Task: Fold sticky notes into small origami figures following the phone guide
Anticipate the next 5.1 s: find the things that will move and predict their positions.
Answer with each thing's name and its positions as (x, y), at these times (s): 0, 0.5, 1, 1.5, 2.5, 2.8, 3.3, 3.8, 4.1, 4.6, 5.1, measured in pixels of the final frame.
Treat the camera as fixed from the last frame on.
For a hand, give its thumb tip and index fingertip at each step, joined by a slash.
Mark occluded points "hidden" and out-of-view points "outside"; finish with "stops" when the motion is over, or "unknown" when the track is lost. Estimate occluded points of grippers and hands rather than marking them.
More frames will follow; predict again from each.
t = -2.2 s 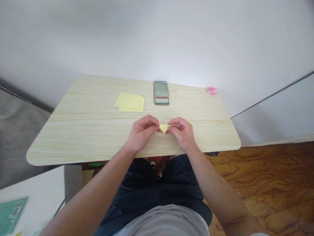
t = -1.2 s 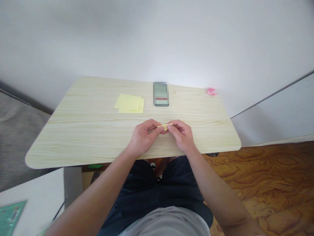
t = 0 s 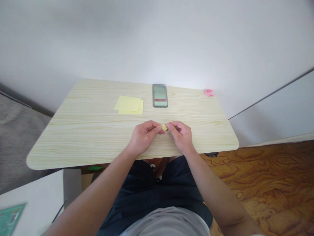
folded yellow sticky note: (164, 128) (162, 128) (161, 123) (159, 103) (158, 106) (159, 106) (159, 104) stops
left hand: (163, 128)/(163, 130) (162, 128)/(160, 128) (161, 122)/(160, 122) (158, 100)/(157, 102) (155, 104)/(153, 106) (155, 105)/(154, 106) (157, 107)/(157, 109) (156, 108)/(157, 110) (156, 108)/(159, 108) (156, 106)/(157, 106) (159, 107)/(159, 103)
right hand: (167, 125)/(166, 126) (165, 128)/(165, 127) (164, 122)/(164, 125) (163, 103)/(163, 106) (162, 107)/(162, 109) (162, 108)/(163, 108) (163, 105)/(163, 106) (163, 105)/(163, 103) (164, 106)/(163, 105) stops

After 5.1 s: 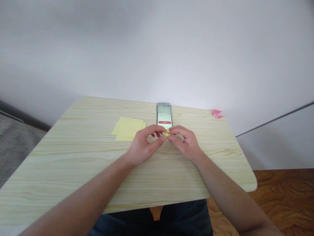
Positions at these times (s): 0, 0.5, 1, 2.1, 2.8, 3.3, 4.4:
folded yellow sticky note: (166, 133) (166, 137) (168, 141) (164, 139) (165, 143) (166, 142) (167, 137)
left hand: (165, 138)/(166, 132) (165, 137)/(164, 135) (167, 140)/(165, 137) (162, 140)/(164, 141) (162, 141)/(164, 144) (160, 140)/(162, 141) (162, 139)/(166, 138)
right hand: (169, 137)/(168, 136) (168, 138)/(170, 130) (168, 137)/(168, 140) (168, 139)/(167, 139) (168, 142)/(168, 142) (173, 141)/(172, 143) (169, 136)/(169, 131)

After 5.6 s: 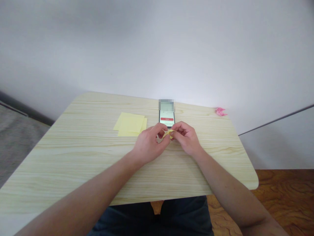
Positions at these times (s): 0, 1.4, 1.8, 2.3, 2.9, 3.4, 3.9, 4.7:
left hand: (169, 137)/(168, 132) (169, 134)/(168, 134) (170, 136)/(170, 133) (169, 133)/(167, 132) (170, 132)/(167, 129) (169, 133)/(167, 130) (169, 133)/(167, 132) (170, 131)/(169, 132)

